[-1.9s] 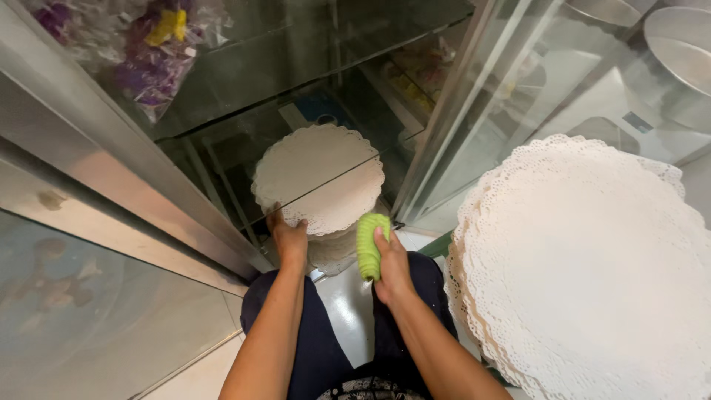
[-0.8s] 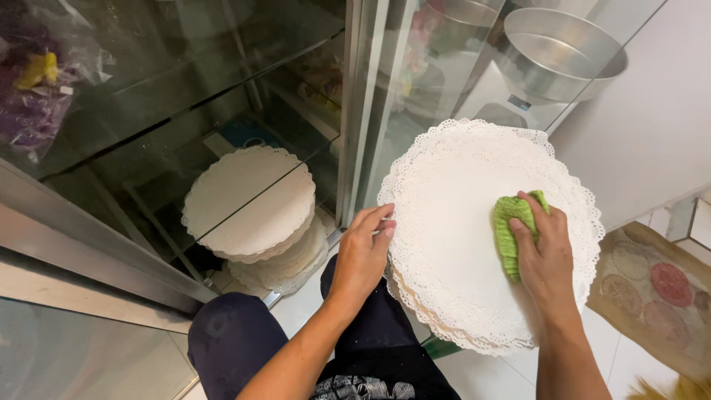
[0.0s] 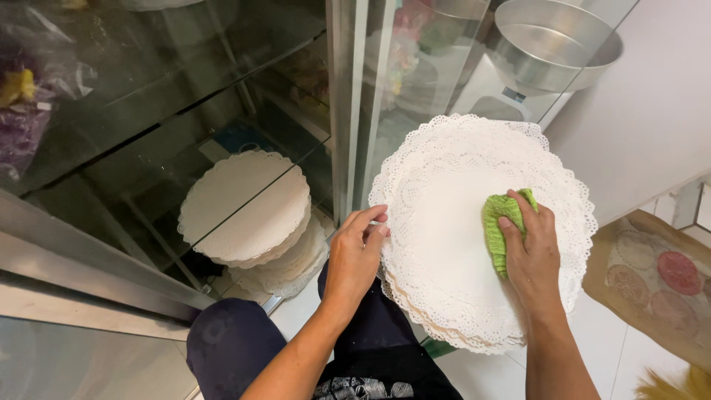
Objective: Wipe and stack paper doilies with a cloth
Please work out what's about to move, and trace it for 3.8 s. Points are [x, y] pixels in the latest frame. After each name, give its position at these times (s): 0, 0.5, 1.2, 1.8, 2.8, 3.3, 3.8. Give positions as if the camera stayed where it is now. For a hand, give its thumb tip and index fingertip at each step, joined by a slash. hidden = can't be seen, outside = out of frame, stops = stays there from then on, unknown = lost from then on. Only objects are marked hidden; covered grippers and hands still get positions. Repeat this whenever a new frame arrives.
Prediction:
green cloth: [503, 228] [522, 217] [471, 236] [532, 172] [480, 152] [504, 155] [449, 209]
white paper doily: [477, 241] [492, 228] [501, 225] [499, 222] [495, 226] [499, 227] [493, 225]
left hand: [383, 229]/[385, 209] [412, 233]/[425, 201] [426, 242]/[425, 209] [425, 244]/[421, 208] [420, 242]/[417, 215] [422, 248]/[417, 217] [414, 251]/[409, 217]
right hand: [507, 218]/[511, 196] [526, 206]/[529, 173] [461, 244]/[462, 208] [528, 178]/[528, 153] [474, 148]/[473, 133] [498, 155]/[499, 131] [445, 212]/[443, 186]

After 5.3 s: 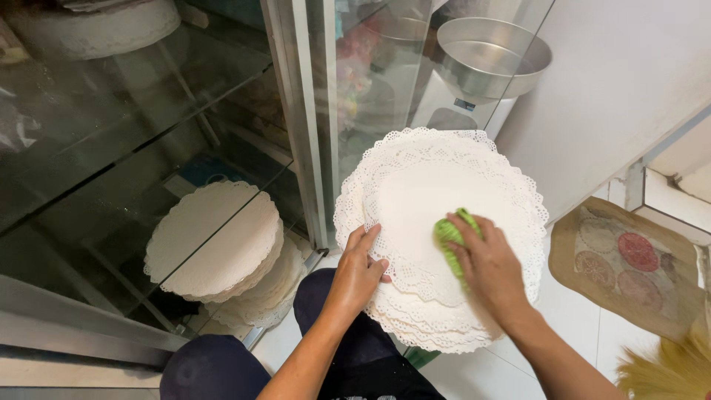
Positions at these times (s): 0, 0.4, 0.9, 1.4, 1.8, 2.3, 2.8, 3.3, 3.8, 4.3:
green cloth: [454, 240] [507, 209] [383, 203] [394, 180] [449, 163] [423, 214] [461, 220] [531, 217] [359, 374] [361, 345]
white paper doily: [447, 229] [452, 227] [453, 233] [450, 235] [451, 236] [448, 230] [451, 232] [453, 234] [465, 243] [402, 273]
left hand: [381, 262]/[375, 228] [383, 262]/[377, 227] [383, 266]/[378, 227] [376, 266]/[373, 235] [377, 267]/[374, 231] [380, 266]/[374, 229] [380, 267]/[376, 230] [384, 263]/[378, 228] [384, 258]/[377, 225] [318, 292]/[316, 251]
right hand: [450, 245]/[449, 216] [503, 211]/[508, 189] [382, 209]/[371, 184] [388, 181]/[383, 162] [446, 163]/[447, 146] [422, 222]/[415, 194] [459, 220]/[455, 199] [530, 215]/[528, 191] [364, 382]/[335, 364] [395, 372]/[392, 357]

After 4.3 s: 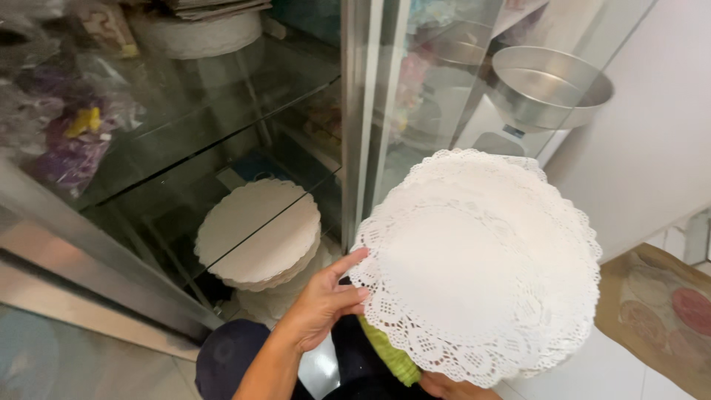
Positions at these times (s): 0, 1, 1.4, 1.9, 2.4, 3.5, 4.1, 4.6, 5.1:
green cloth: [391, 353] [332, 306] [324, 268] [324, 257] [324, 262] [513, 248] [529, 247] [552, 240] [476, 257]
white paper doily: [450, 284] [325, 236] [287, 216] [263, 224] [266, 225] [270, 229] stops
small white paper doily: hidden [490, 226] [490, 226] [490, 226] [490, 226] [490, 226] [494, 231] [491, 237] [490, 245]
left hand: [368, 290]/[366, 251] [275, 281]/[265, 255] [254, 262]/[240, 248] [249, 262]/[226, 255] [257, 266]/[234, 258] [419, 278]/[408, 243] [437, 258]/[425, 225] [451, 266]/[460, 248] [449, 275]/[446, 245]
right hand: [423, 386]/[420, 371] [332, 276]/[333, 279] [326, 244]/[323, 244] [329, 242]/[328, 241] [328, 247]/[327, 245] [517, 241]/[518, 214] [534, 234]/[535, 209] [555, 237]/[557, 199] [473, 257]/[470, 227]

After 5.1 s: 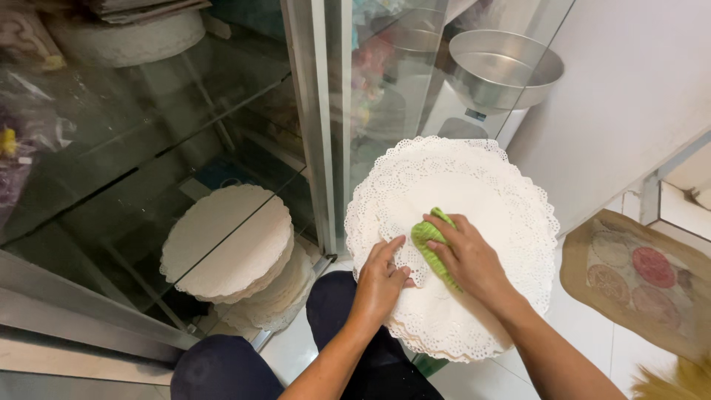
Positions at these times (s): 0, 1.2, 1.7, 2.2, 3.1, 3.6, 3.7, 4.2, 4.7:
green cloth: [433, 244] [391, 199] [425, 172] [485, 170] [487, 224] [497, 201] [461, 216] [440, 225] [488, 192]
right hand: [430, 245]/[426, 215] [387, 205]/[382, 182] [418, 170]/[419, 153] [481, 170]/[484, 154] [485, 219]/[488, 198] [492, 202]/[496, 177] [458, 220]/[460, 190] [439, 228]/[437, 201] [485, 187]/[492, 170]

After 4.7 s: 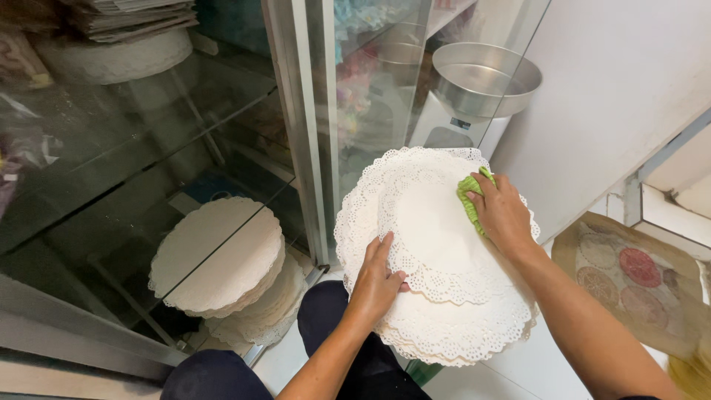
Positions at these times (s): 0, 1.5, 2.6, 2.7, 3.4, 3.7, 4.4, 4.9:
green cloth: [472, 198] [467, 184] [431, 244] [442, 242] [499, 222] [528, 224] [362, 379] [378, 345]
small white paper doily: [451, 231] [452, 235] [451, 236] [451, 237] [452, 237] [451, 237] [471, 247] [429, 296]
left hand: [399, 275]/[388, 237] [398, 276]/[388, 238] [400, 279]/[390, 239] [399, 278]/[389, 240] [400, 278]/[390, 240] [402, 272]/[389, 235] [400, 264]/[391, 231] [331, 316]/[335, 270]
right hand: [470, 194]/[476, 177] [465, 178]/[467, 165] [430, 247]/[428, 223] [439, 239]/[436, 216] [494, 219]/[500, 199] [527, 220]/[529, 197] [359, 371]/[337, 358] [407, 364]/[405, 334]

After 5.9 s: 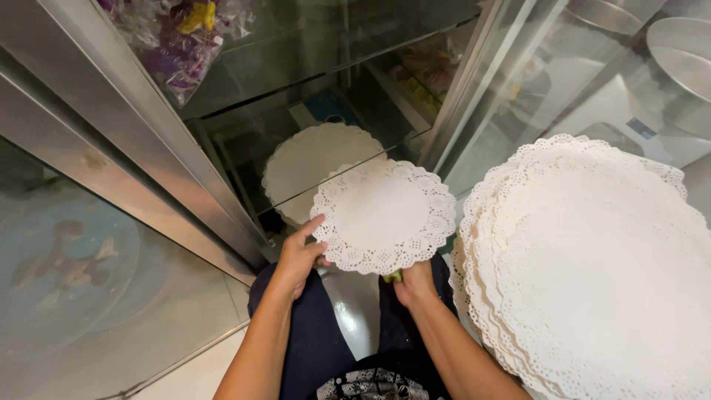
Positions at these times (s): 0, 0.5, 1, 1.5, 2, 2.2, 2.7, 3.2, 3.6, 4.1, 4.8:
green cloth: [391, 276] [391, 225] [387, 223] [387, 298] [646, 312] [635, 302] [638, 294] [652, 281] [560, 261] [616, 244] [589, 197]
small white paper doily: [383, 216] [332, 175] [334, 176] [336, 177] stops
white paper doily: [609, 287] [609, 287] [609, 287] [609, 287] [609, 287] [609, 287] [614, 299] [639, 289] [631, 294] [618, 279] [621, 269]
left hand: [324, 246]/[321, 220] [309, 216]/[291, 200] [323, 218]/[297, 199] [318, 218]/[298, 201] [466, 238]/[472, 205] [517, 242]/[527, 206] [535, 237]/[519, 204] [543, 266]/[570, 244] [540, 263]/[545, 236] [525, 265]/[532, 237] [521, 263]/[528, 237]
right hand: [390, 235]/[382, 228] [402, 210]/[395, 207] [397, 209]/[392, 207] [389, 284]/[374, 260] [650, 308]/[659, 269] [643, 295]/[650, 262] [647, 286]/[655, 254] [659, 273]/[671, 235] [543, 274]/[556, 234] [604, 251]/[612, 226] [579, 207]/[582, 173]

